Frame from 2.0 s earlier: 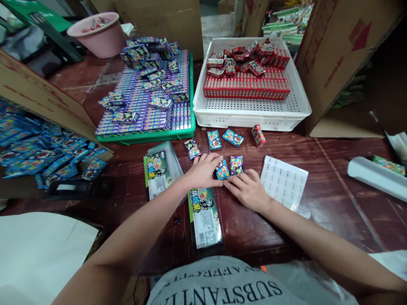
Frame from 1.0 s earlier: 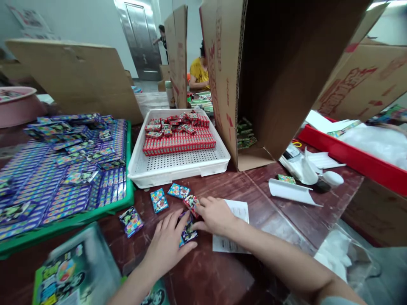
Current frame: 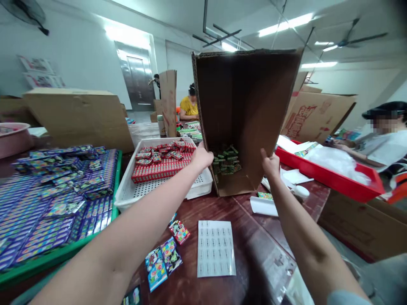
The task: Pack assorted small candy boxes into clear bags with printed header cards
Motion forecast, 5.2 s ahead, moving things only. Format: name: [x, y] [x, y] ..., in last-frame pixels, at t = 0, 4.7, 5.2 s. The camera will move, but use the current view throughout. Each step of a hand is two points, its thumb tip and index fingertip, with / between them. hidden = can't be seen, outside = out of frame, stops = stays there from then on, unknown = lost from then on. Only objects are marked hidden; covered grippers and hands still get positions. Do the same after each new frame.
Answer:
pile of green candy boxes: [226, 160] [245, 202] [245, 202]
right hand: [263, 149]/[262, 149] [250, 243]/[249, 228] [216, 233]/[218, 219]

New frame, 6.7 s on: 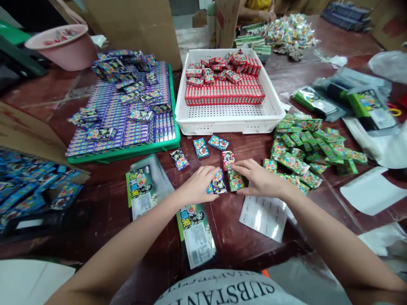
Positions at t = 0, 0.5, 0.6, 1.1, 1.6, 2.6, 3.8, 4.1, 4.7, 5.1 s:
blue candy box: [209, 186] [207, 177] [207, 177] [204, 180] [201, 183] hidden [199, 180] [191, 202] [188, 232] hidden
purple candy box: [218, 181] [215, 173] [214, 173] [214, 174] [220, 164] [211, 173] [209, 190] [209, 195] [204, 225] [202, 223]
red candy box: [228, 159] [228, 159] [225, 162] [227, 168] [237, 156] [224, 167] stops
green candy box: [236, 179] [237, 160] [235, 163] [236, 165] [244, 155] [234, 164] [238, 168] stops
clear bag with header card: [196, 235] [196, 235] [196, 235] [196, 235] [196, 235] [196, 235] [186, 234] [163, 254] [170, 247] [178, 240]
left hand: [217, 196]/[222, 170] [218, 190]/[211, 156] [219, 187]/[212, 157] [217, 184]/[214, 163] [225, 169]/[223, 153] [216, 183]/[217, 160] [183, 260]/[179, 211] [172, 272]/[159, 236] [181, 264]/[169, 226] [188, 259]/[176, 222]
right hand: [239, 190]/[229, 166] [233, 178]/[226, 148] [227, 177]/[220, 152] [234, 179]/[224, 158] [239, 169]/[236, 141] [234, 180]/[227, 149] [203, 195]/[196, 174] [201, 217]/[187, 200] [207, 251]/[185, 217] [210, 244]/[189, 206]

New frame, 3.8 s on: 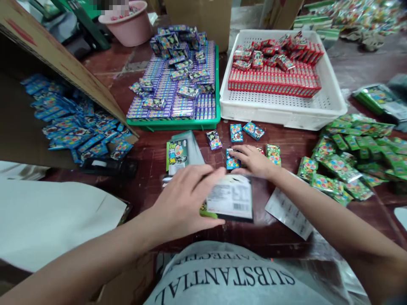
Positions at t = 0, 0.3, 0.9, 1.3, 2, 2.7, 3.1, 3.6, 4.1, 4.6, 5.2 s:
blue candy box: [232, 159] [224, 175] [217, 200] hidden hidden hidden hidden hidden hidden hidden hidden
purple candy box: [239, 171] [238, 175] [228, 199] [227, 198] [229, 196] hidden hidden hidden hidden hidden hidden
red candy box: [259, 152] [259, 152] [259, 152] [259, 152] [241, 183] [230, 194] hidden hidden hidden hidden hidden
green candy box: [273, 155] [273, 155] [273, 155] [273, 155] [273, 155] [275, 155] [244, 194] [237, 189] [241, 177] [257, 171] [259, 168]
clear bag with header card: [223, 198] [190, 213] [196, 210] [204, 206] [207, 205] [209, 203] [211, 201] [212, 200] [211, 192] [217, 202] [217, 198]
left hand: [218, 217]/[224, 174] [196, 229]/[189, 198] [205, 225]/[199, 192] [211, 223]/[206, 190] [216, 218]/[210, 188] [219, 216]/[213, 187] [223, 215]/[217, 185] [222, 212]/[216, 183] [226, 201]/[214, 172] [241, 180]/[233, 168] [239, 207]/[234, 173]
right hand: [233, 174]/[229, 153] [231, 191]/[220, 173] [231, 221]/[215, 188] [235, 215]/[222, 179] [244, 201]/[232, 177] [264, 178]/[264, 142] [253, 207]/[235, 185] [244, 203]/[230, 177] [250, 194]/[237, 165] [262, 188]/[252, 160] [261, 183]/[253, 160]

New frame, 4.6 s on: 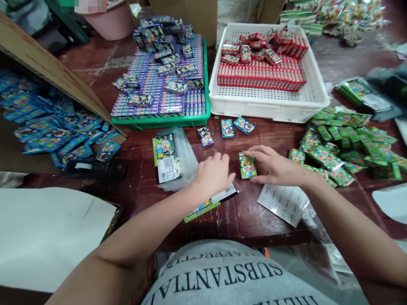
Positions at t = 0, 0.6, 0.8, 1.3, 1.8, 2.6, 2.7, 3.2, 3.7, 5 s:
green candy box: [247, 165] [249, 162] [246, 164] [245, 162] [236, 184] hidden hidden hidden hidden hidden
clear bag with header card: [210, 198] [211, 194] [211, 191] [203, 192] [211, 192] [233, 204] [233, 205] [239, 204] [243, 207] [254, 208]
left hand: [232, 174]/[224, 163] [231, 201]/[225, 168] [225, 205]/[225, 168] [215, 204]/[215, 170] [221, 208]/[220, 169] [229, 186]/[222, 168] [231, 185]/[224, 172] [233, 174]/[235, 172] [241, 182]/[239, 179] [258, 182]/[258, 181]
right hand: [252, 181]/[242, 154] [252, 177]/[243, 155] [239, 182]/[234, 159] [250, 178]/[243, 149] [246, 194]/[224, 172] [245, 184]/[239, 176] [248, 183]/[251, 168] [254, 184]/[251, 176] [258, 183]/[254, 184] [274, 180]/[265, 167]

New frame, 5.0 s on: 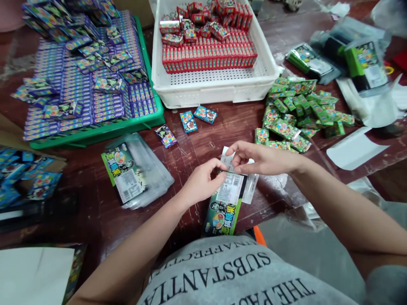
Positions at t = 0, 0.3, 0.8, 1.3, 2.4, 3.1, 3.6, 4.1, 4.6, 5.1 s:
clear bag with header card: [225, 204] [223, 204] [209, 203] [200, 199] [200, 215] [200, 219] [200, 220] [103, 259] [68, 279] [72, 266]
clear bag with header card: hidden hidden hidden [122, 175] [122, 175] [122, 175] [122, 175] [118, 180] [116, 184] [156, 208]
left hand: [226, 174]/[227, 173] [223, 177]/[225, 173] [202, 176]/[196, 169] [190, 204]/[184, 195] [185, 191]/[188, 192] [190, 197]/[190, 194] [191, 198]/[193, 195] [66, 237]/[75, 224] [49, 239]/[49, 228] [153, 208]/[164, 190]
right hand: [236, 171]/[227, 158] [230, 173]/[225, 154] [227, 178]/[233, 145] [216, 178]/[229, 140] [205, 191]/[207, 161] [210, 201]/[212, 194] [200, 197]/[198, 194] [135, 211]/[113, 191] [135, 213]/[111, 208] [153, 190]/[148, 170]

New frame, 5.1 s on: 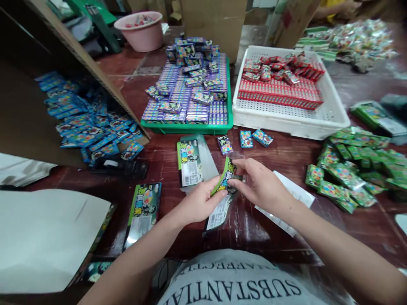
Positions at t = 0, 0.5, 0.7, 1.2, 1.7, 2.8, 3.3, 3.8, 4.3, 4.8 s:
clear bag with header card: [221, 195] [253, 210] [245, 195] [242, 199] [234, 197] [238, 203] stops
purple candy box: [225, 145] [225, 145] [225, 145] [225, 145] [225, 145] [229, 152] [232, 152] [233, 152] [231, 152] [208, 148]
blue candy box: [246, 139] [246, 139] [246, 139] [246, 139] [246, 139] [244, 149] [242, 151] [243, 154] [242, 153] [227, 153]
left hand: [229, 192]/[237, 182] [265, 227]/[259, 200] [252, 193]/[249, 191] [243, 190]/[241, 194] [231, 191]/[225, 189] [235, 163]/[228, 137] [236, 165]/[232, 138] [237, 166]/[234, 133] [233, 164]/[233, 135] [216, 150]/[217, 144]
right hand: [233, 179]/[232, 162] [279, 210]/[274, 210] [272, 180]/[267, 169] [252, 190]/[249, 192] [245, 190]/[241, 193] [242, 145]/[249, 138] [246, 163]/[238, 143] [242, 167]/[236, 137] [238, 165]/[236, 139] [224, 167]/[219, 137]

